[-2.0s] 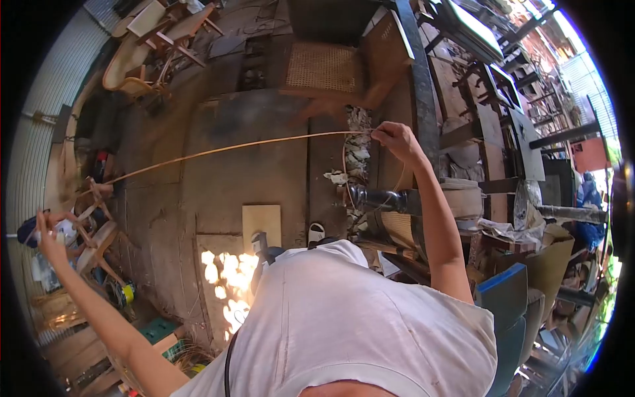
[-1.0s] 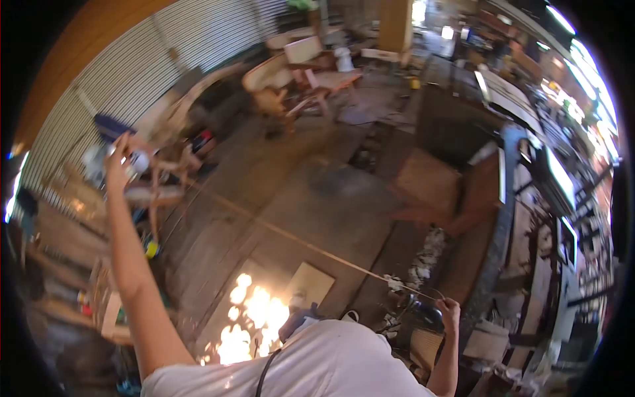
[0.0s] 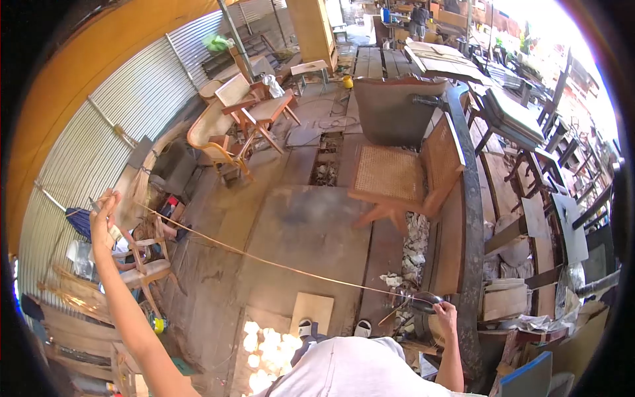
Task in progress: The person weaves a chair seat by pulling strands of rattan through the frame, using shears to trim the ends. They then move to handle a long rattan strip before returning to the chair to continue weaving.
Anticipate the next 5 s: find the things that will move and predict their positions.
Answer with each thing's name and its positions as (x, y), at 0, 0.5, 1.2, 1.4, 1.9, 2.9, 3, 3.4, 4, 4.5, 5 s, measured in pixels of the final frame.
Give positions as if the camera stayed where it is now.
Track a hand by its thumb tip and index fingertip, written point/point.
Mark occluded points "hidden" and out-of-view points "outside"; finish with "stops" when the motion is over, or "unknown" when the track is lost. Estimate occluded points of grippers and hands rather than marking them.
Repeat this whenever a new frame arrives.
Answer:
long thin rattan strip: (263, 261) (275, 272) (303, 280) (341, 266) (246, 260) (157, 295) (153, 293) (143, 306) (163, 308) (164, 317) (173, 322)
small metal knife: (94, 204) (98, 198) (179, 238) (266, 252) (211, 271) (126, 332) (128, 330) (131, 309) (157, 312) (156, 321) (172, 335)
left hand: (109, 197)/(111, 189) (111, 190)/(110, 184) (200, 247)/(202, 242) (284, 263)/(291, 249) (224, 276)/(228, 281) (133, 332)/(137, 334) (134, 329)/(138, 331) (139, 309)/(142, 311) (167, 312)/(170, 315) (166, 320)/(168, 325) (176, 331)/(179, 337)
right hand: (436, 305)/(438, 310) (437, 314)/(439, 318) (405, 291)/(407, 295) (361, 271)/(362, 272) (270, 243)/(275, 244) (203, 233)/(206, 228) (185, 253)/(182, 247) (148, 307)/(146, 302) (157, 301)/(163, 311) (158, 312)/(164, 322) (167, 312)/(171, 320)

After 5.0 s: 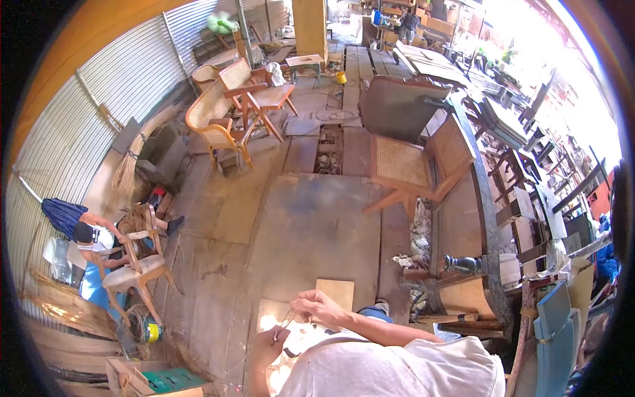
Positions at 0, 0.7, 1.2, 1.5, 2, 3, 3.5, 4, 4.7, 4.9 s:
long thin rattan strip: (288, 317) (348, 290) (427, 280) (439, 290) hidden hidden hidden outside outside outside
left hand: (284, 330)/(283, 338) (248, 342)/(242, 343) (272, 352)/(263, 357) (329, 360)/(325, 362) (376, 371)/(372, 376) (389, 344)/(385, 349) (357, 369)/(355, 374) (310, 380)/(310, 385) outside outside
right hand: (295, 302)/(300, 312) (419, 243)/(416, 249) (499, 241)/(496, 245) (483, 268)/(482, 276) (468, 283)/(467, 285) (488, 260)/(488, 261) (489, 264)/(488, 262) (392, 305)/(392, 304) (286, 317)/(289, 316) (254, 314)/(255, 312)

